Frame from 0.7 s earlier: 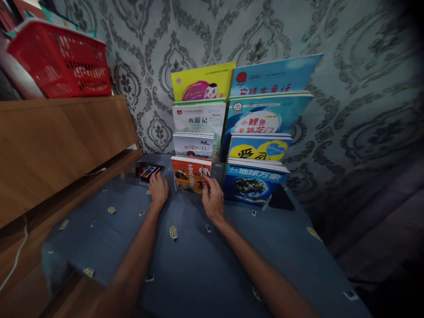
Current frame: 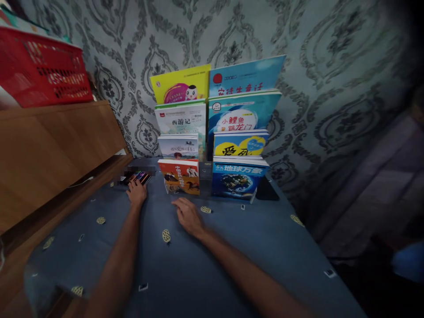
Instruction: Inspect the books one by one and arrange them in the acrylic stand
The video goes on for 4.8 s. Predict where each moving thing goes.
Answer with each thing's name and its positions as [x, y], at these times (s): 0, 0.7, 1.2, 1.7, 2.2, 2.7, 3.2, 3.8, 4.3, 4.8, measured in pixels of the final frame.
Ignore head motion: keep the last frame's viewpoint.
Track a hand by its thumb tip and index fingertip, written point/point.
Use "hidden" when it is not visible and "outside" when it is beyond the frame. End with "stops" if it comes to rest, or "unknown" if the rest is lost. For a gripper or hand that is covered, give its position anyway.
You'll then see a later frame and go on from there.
black and orange animal book with lion cover: [135, 178] [135, 177] [136, 179] [134, 189] [137, 199] [138, 200] [146, 213] [168, 234] [170, 241] [170, 241]
left hand: [145, 184]/[139, 180] [145, 183]/[140, 181] [143, 187]/[138, 186] [139, 199]/[138, 195] [135, 200]/[134, 199] [133, 194]/[129, 189] [139, 205]/[138, 197] [161, 222]/[161, 208] [158, 174]/[160, 172] unknown
right hand: [179, 208]/[169, 204] [179, 210]/[169, 207] [179, 209]/[169, 207] [180, 209]/[170, 208] [180, 209]/[170, 208] [180, 208]/[170, 207] [180, 208]/[171, 206] [178, 206]/[171, 205] [198, 185]/[198, 175] [198, 174]/[194, 171]

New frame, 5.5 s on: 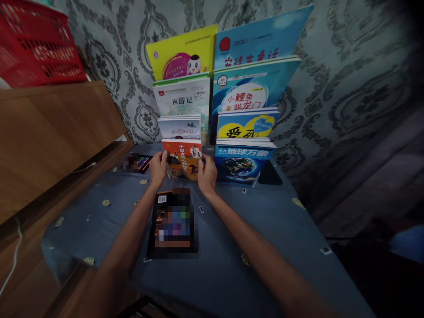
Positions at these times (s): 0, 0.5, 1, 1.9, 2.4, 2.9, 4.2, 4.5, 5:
black and orange animal book with lion cover: [172, 222] [172, 222] [172, 222] [183, 230] [207, 238] [238, 248] [250, 242] [250, 237] [252, 239]
left hand: [166, 150]/[166, 161] [163, 151]/[166, 154] [159, 155]/[163, 157] [175, 204]/[175, 194] [197, 208]/[198, 197] [228, 213]/[228, 201] [216, 203]/[223, 193] [215, 204]/[219, 187] [217, 205]/[220, 189]
right hand: [201, 160]/[199, 155] [200, 162]/[199, 153] [198, 165]/[200, 155] [192, 228]/[186, 214] [217, 233]/[209, 218] [249, 228]/[240, 214] [252, 214]/[241, 205] [226, 216]/[215, 208] [235, 210]/[226, 204]

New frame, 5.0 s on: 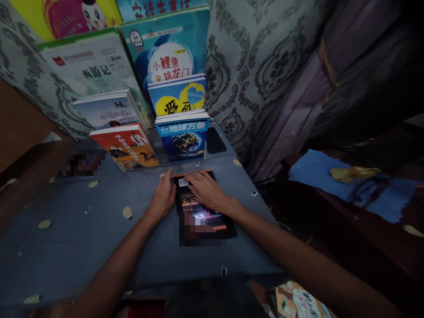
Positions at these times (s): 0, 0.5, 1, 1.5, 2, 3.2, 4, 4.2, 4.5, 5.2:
black and orange animal book with lion cover: [203, 205] [204, 204] [202, 204] [201, 206] [202, 207] [202, 210] [202, 213] [203, 212] [202, 212] [207, 246]
left hand: [173, 185]/[174, 169] [176, 184]/[181, 176] [202, 182]/[208, 174] [203, 185]/[215, 178] [206, 206]/[223, 203] [212, 243]/[224, 239] [177, 260]/[191, 247] [177, 260]/[191, 246] [171, 240]/[185, 231] [174, 278]/[192, 249]
right hand: [190, 184]/[182, 181] [215, 178]/[203, 173] [217, 177]/[206, 170] [221, 178]/[206, 167] [220, 177]/[207, 168] [242, 253]/[223, 239] [198, 278]/[186, 248] [219, 270]/[206, 244] [236, 256]/[222, 238] [246, 286]/[231, 269]

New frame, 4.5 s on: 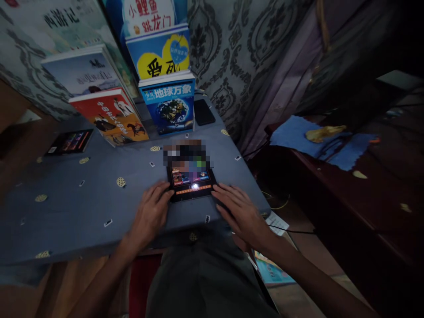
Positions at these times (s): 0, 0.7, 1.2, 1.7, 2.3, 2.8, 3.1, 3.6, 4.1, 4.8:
black and orange animal book with lion cover: [190, 172] [194, 199] [203, 216] [185, 177] [186, 179] [187, 179] [186, 179] [186, 178] [185, 176] [188, 179]
left hand: [163, 199]/[175, 191] [167, 226]/[181, 202] [150, 222]/[164, 211] [165, 156]/[159, 168] [162, 165]/[165, 159] [162, 166]/[166, 158] [164, 164]/[169, 159] [189, 159]/[199, 154] [198, 200]/[211, 194] [207, 205]/[209, 200]
right hand: [219, 205]/[208, 193] [226, 225]/[214, 213] [249, 216]/[231, 202] [190, 144]/[199, 149] [177, 161]/[167, 156] [188, 159]/[179, 148] [202, 149]/[195, 140] [204, 147]/[196, 137] [201, 152]/[193, 143] [216, 204]/[204, 194]

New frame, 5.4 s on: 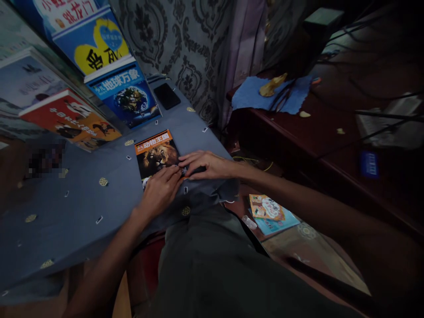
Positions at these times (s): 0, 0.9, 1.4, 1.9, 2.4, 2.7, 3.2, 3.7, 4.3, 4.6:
black and orange animal book with lion cover: [160, 161] [148, 161] [143, 158] [143, 157] [144, 160] [153, 160] [156, 161] [156, 161] [153, 162] [152, 162]
left hand: [182, 179]/[185, 173] [174, 138]/[166, 140] [170, 143]/[167, 145] [168, 143]/[166, 146] [142, 147]/[145, 146] [133, 160]/[133, 162] [140, 150]/[141, 142] [141, 150]/[140, 142] [134, 149]/[132, 141] [129, 141]/[134, 144]
right hand: [188, 179]/[184, 178] [170, 204]/[160, 192] [160, 208]/[153, 204] [183, 142]/[171, 135] [175, 147]/[172, 145] [164, 142]/[165, 137] [150, 146]/[152, 135] [151, 159]/[153, 142] [159, 169]/[157, 152] [159, 169]/[152, 152]

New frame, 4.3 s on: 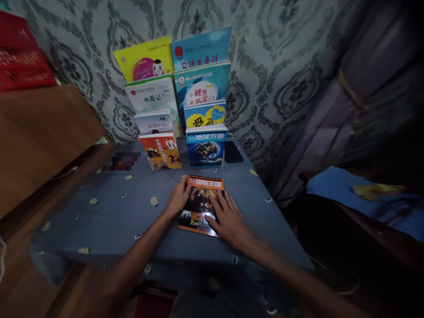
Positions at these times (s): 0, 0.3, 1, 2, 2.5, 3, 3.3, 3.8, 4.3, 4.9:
black and orange animal book with lion cover: [202, 205] [202, 205] [180, 187] [161, 197] [150, 161] [158, 153] [163, 152] stops
left hand: [191, 185]/[191, 177] [193, 178]/[192, 181] [154, 169]/[162, 167] [145, 202]/[150, 196] [138, 162]/[139, 153] [146, 151]/[146, 149] [149, 152]/[147, 151] [152, 154]/[151, 150] stops
right hand: [206, 215]/[209, 197] [205, 215]/[205, 195] [199, 185]/[193, 179] [187, 206]/[177, 197] [175, 161]/[165, 155] [174, 148]/[168, 145] [178, 151]/[174, 143] [178, 157]/[177, 146] stops

